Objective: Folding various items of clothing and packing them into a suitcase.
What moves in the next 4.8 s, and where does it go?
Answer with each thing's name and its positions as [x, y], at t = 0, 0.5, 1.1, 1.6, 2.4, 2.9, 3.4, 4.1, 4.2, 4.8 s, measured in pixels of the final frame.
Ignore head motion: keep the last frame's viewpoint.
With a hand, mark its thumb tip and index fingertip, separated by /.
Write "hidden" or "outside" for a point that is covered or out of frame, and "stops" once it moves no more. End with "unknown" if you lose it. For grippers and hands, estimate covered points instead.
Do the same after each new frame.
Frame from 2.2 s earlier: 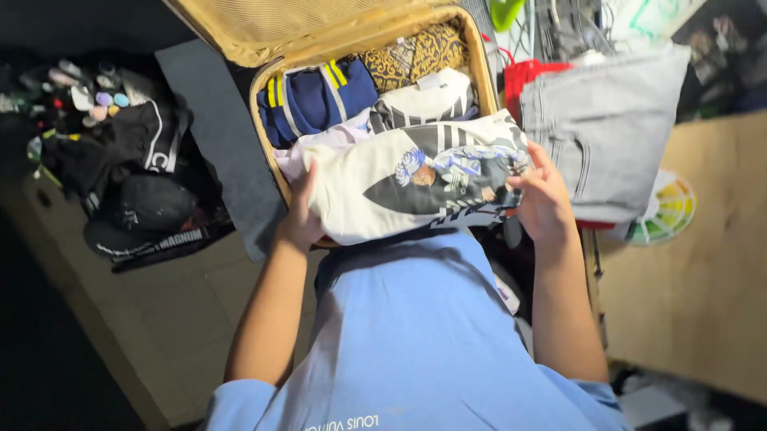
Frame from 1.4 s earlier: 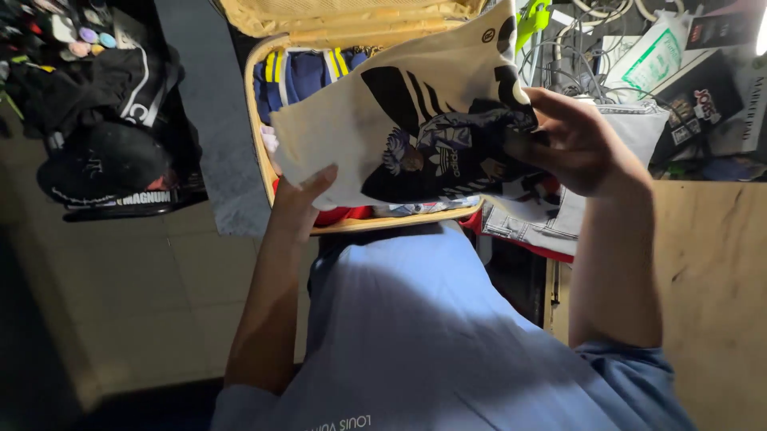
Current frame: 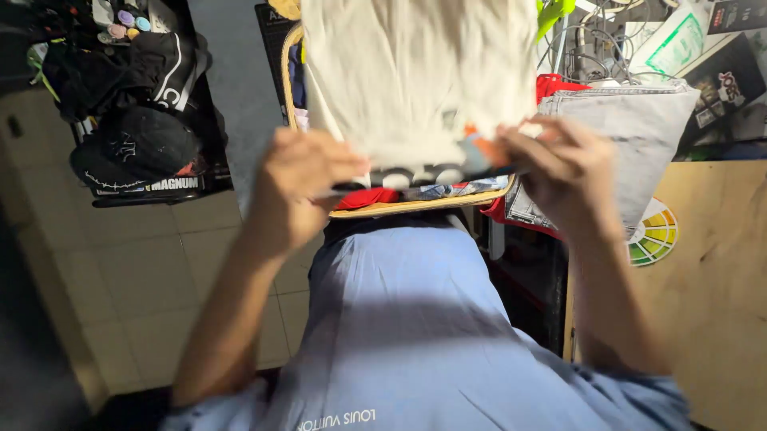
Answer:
cream graphic T-shirt: [417, 96] [401, 121] [403, 122] [402, 126] [400, 116] [400, 106] [398, 96] [401, 90] [400, 88] [399, 81]
left hand: [343, 187]/[360, 172] [362, 217]/[364, 207] [361, 205]/[361, 205] [401, 216]/[396, 194] [381, 182]/[392, 175] [392, 186]/[393, 171] [396, 180]/[388, 155] [389, 164]/[382, 128] [379, 159]/[380, 131] [405, 139]/[409, 119]
right hand: [512, 155]/[503, 131] [452, 214]/[449, 197] [454, 202]/[457, 200] [448, 188]/[449, 189] [445, 176]/[441, 173] [435, 178]/[436, 170] [430, 172]/[427, 157] [421, 156]/[425, 133] [420, 153]/[425, 133] [425, 135]/[430, 119]

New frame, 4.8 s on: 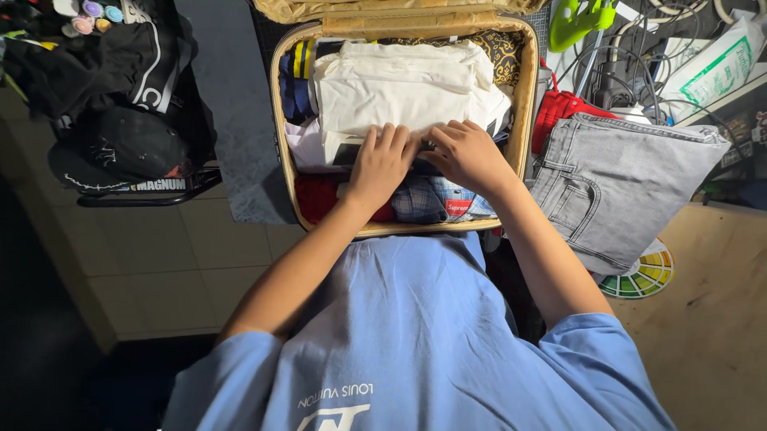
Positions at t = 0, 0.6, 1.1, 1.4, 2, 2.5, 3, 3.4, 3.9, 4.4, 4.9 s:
cream graphic T-shirt: [401, 96] [401, 85] [444, 88] [483, 103] [439, 117] [387, 139] [396, 174] [371, 201] [373, 192] [358, 182] [361, 176]
left hand: [404, 157]/[410, 136] [408, 132]/[403, 119] [448, 120]/[421, 93] [459, 137]/[446, 140] [419, 164]/[417, 157] [377, 170]/[384, 163] [347, 182]/[303, 137] [338, 166]/[339, 168] [328, 172]/[321, 176] [368, 203]/[310, 168] [354, 193]/[336, 158]
right hand: [425, 160]/[432, 143] [445, 120]/[460, 101] [456, 147]/[456, 120] [458, 159]/[446, 125] [418, 184]/[437, 146] [407, 220]/[432, 155] [436, 215]/[433, 184] [415, 228]/[389, 199] [408, 216]/[391, 182] [389, 193]/[368, 169] [387, 195]/[369, 157]

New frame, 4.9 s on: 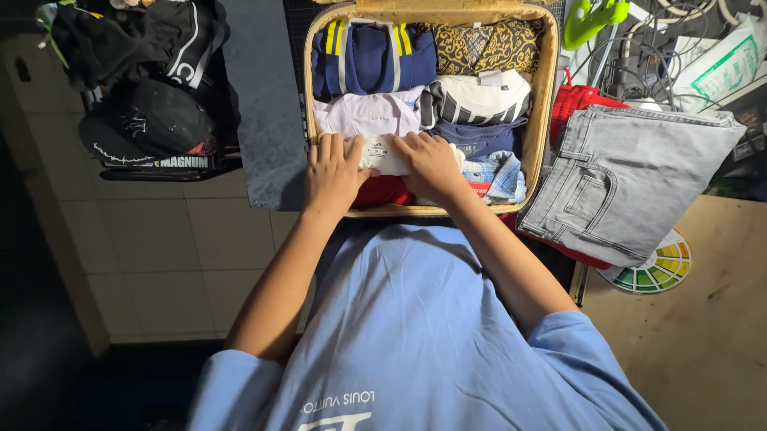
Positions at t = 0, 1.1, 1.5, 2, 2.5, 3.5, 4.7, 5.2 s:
cream graphic T-shirt: [381, 156] [365, 157] [351, 162] [352, 158] [351, 154] [370, 151] stops
left hand: [373, 173]/[358, 137] [421, 163]/[445, 135] [404, 169]/[413, 144] [411, 164]/[404, 154] [412, 163]/[417, 121] [344, 162]/[353, 140] [337, 162]/[354, 137] [343, 148]/[355, 134]
right hand: [406, 176]/[390, 137] [442, 155]/[437, 142] [421, 155]/[425, 141] [445, 179]/[445, 164] [411, 173]/[412, 137] [398, 174]/[389, 135] [389, 176]/[383, 138] [407, 172]/[383, 144]

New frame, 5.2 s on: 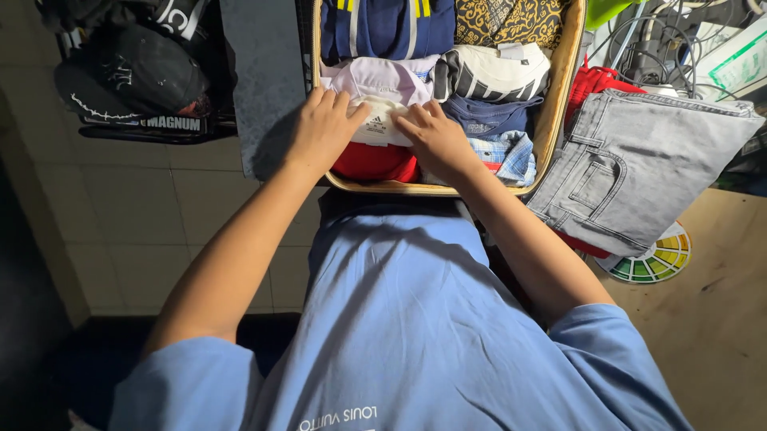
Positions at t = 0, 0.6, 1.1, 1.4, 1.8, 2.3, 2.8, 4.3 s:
cream graphic T-shirt: [376, 123] [377, 126] [381, 107] stops
left hand: [347, 119]/[362, 103] [360, 152]/[370, 79] [388, 122]/[372, 65] [387, 107]/[375, 62] [387, 109]/[378, 65] [405, 113]/[397, 70] [465, 137]/[471, 97] [487, 69]/[500, 23]
right hand: [413, 148]/[391, 116] [404, 143]/[401, 126] [394, 119]/[414, 71] [386, 113]/[397, 70] [388, 110]/[393, 71] [408, 114]/[428, 69] [469, 126]/[493, 88] [492, 76]/[528, 34]

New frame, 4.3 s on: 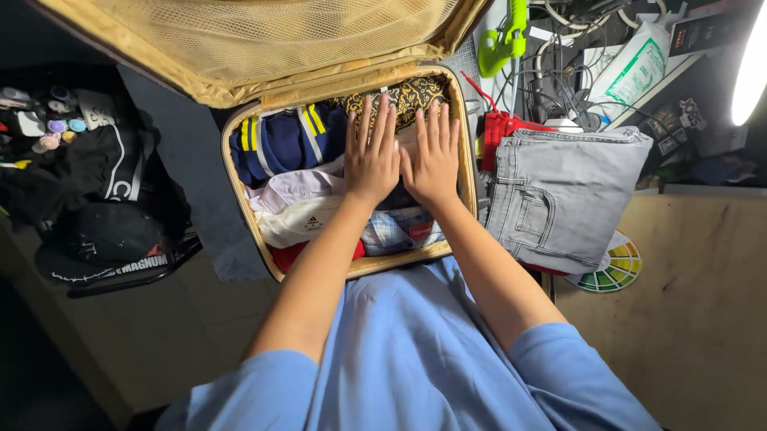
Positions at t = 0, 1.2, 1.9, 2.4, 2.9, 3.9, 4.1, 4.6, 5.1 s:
left hand: [396, 146]/[392, 110] [383, 136]/[380, 98] [286, 142]/[274, 115] [287, 132]/[274, 105] [291, 146]/[261, 117] [304, 175]/[279, 145] [306, 174]/[279, 145] [300, 177]/[273, 148] [306, 193]/[281, 164]
right hand: [402, 151]/[421, 110] [388, 136]/[404, 99] [303, 147]/[309, 107] [305, 140]/[310, 101] [308, 156]/[320, 116] [323, 176]/[336, 140] [324, 175]/[337, 139] [317, 178]/[339, 140] [325, 198]/[342, 164]

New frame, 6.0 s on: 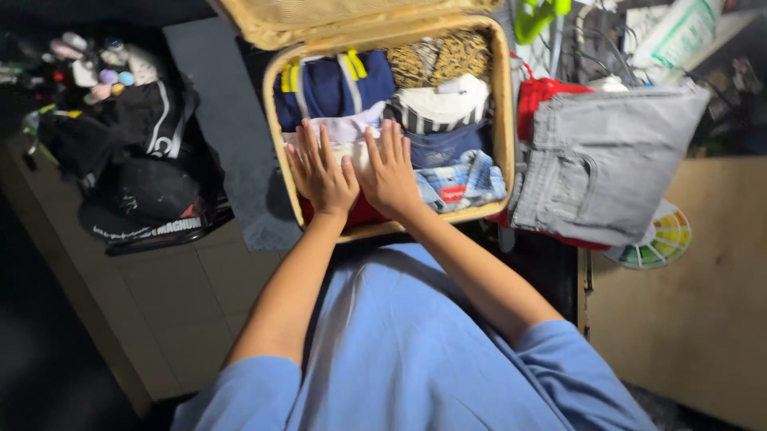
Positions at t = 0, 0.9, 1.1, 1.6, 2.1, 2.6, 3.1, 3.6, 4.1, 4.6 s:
pale lavender folded shirt: hidden hidden hidden [482, 351] [482, 351] [438, 333] [432, 320] [474, 374] [496, 428] [499, 369]
left hand: [345, 155]/[323, 125] [461, 169]/[467, 136] [460, 167]/[467, 135] [479, 189]/[495, 156] [459, 336]/[487, 327] [436, 339]/[438, 335] [456, 326]/[460, 324] [473, 335]/[481, 334] [487, 349]/[563, 365] [385, 274]/[394, 253]
right hand: [358, 170]/[370, 129] [438, 160]/[450, 123] [437, 159]/[449, 120] [466, 165]/[488, 137] [448, 300]/[473, 298] [401, 365]/[402, 379] [417, 371]/[416, 375] [465, 422]/[462, 422] outside outside

